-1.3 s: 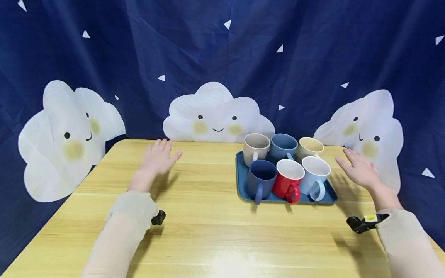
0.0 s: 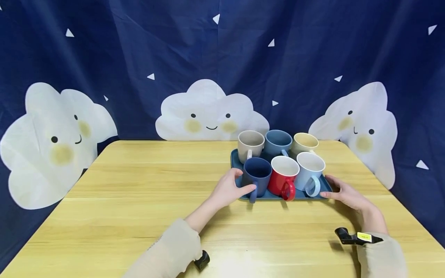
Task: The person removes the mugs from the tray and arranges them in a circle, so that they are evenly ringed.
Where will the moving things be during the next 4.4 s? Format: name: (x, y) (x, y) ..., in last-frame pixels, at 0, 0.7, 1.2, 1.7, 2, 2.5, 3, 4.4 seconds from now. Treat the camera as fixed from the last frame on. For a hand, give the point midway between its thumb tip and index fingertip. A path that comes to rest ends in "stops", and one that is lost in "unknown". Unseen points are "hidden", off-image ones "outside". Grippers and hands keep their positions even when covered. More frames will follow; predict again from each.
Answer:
navy blue mug: (257, 177) (257, 177) (257, 177) (249, 172) (228, 161) (183, 149) (173, 149) (175, 149)
left hand: (247, 180) (256, 171) (256, 170) (249, 162) (227, 152) (181, 141) (168, 140) (199, 137)

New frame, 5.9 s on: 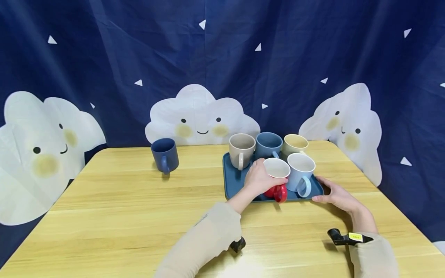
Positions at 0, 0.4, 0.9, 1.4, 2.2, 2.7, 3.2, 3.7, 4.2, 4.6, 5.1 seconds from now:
red mug with white interior: (275, 178) (273, 179) (250, 176) (194, 175) (140, 175) (139, 172) (140, 170) (142, 168) stops
left hand: (276, 171) (274, 171) (251, 169) (194, 169) (135, 167) (134, 165) (134, 163) (135, 160) (135, 158) (128, 141) (201, 148)

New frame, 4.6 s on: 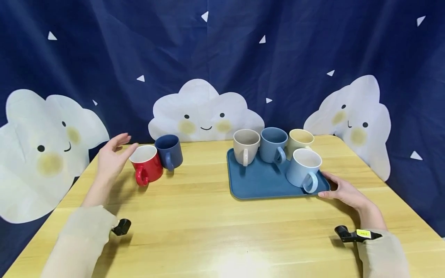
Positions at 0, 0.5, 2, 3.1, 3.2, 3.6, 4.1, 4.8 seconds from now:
light blue mug with white interior: (304, 168) (304, 168) (306, 169) (307, 172) (307, 172) (302, 167) (277, 168) (214, 157)
left hand: (131, 139) (205, 145) (306, 157) (308, 165) (308, 164) (303, 159) (277, 161) (214, 149)

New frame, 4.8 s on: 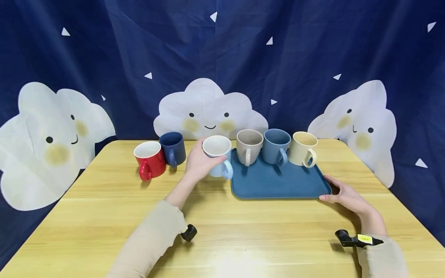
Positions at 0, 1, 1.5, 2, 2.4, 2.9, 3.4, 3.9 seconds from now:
light blue mug with white interior: (217, 156) (198, 160) (193, 158) stops
left hand: (217, 148) (195, 154) (191, 152) (187, 150) (188, 149) (219, 144) (240, 141) (247, 151)

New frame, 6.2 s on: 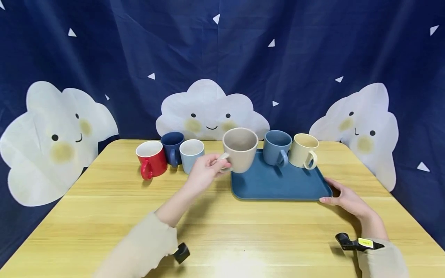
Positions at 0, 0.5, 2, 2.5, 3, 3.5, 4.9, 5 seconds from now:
gray-beige mug: (240, 150) (195, 162) (153, 175) (148, 175) stops
left hand: (227, 162) (178, 178) (136, 188) (127, 184) (124, 180) (108, 174) (262, 150) (266, 149)

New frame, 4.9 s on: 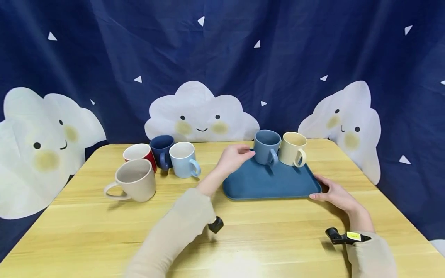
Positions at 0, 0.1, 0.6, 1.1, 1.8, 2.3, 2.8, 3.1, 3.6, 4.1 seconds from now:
teal blue mug: (266, 147) (266, 147) (266, 147) (267, 147) (266, 147) (268, 149) (262, 142) (249, 144) (217, 159) (193, 176)
left hand: (251, 150) (256, 149) (274, 157) (277, 159) (274, 159) (269, 156) (262, 152) (247, 159) (215, 176) (189, 193)

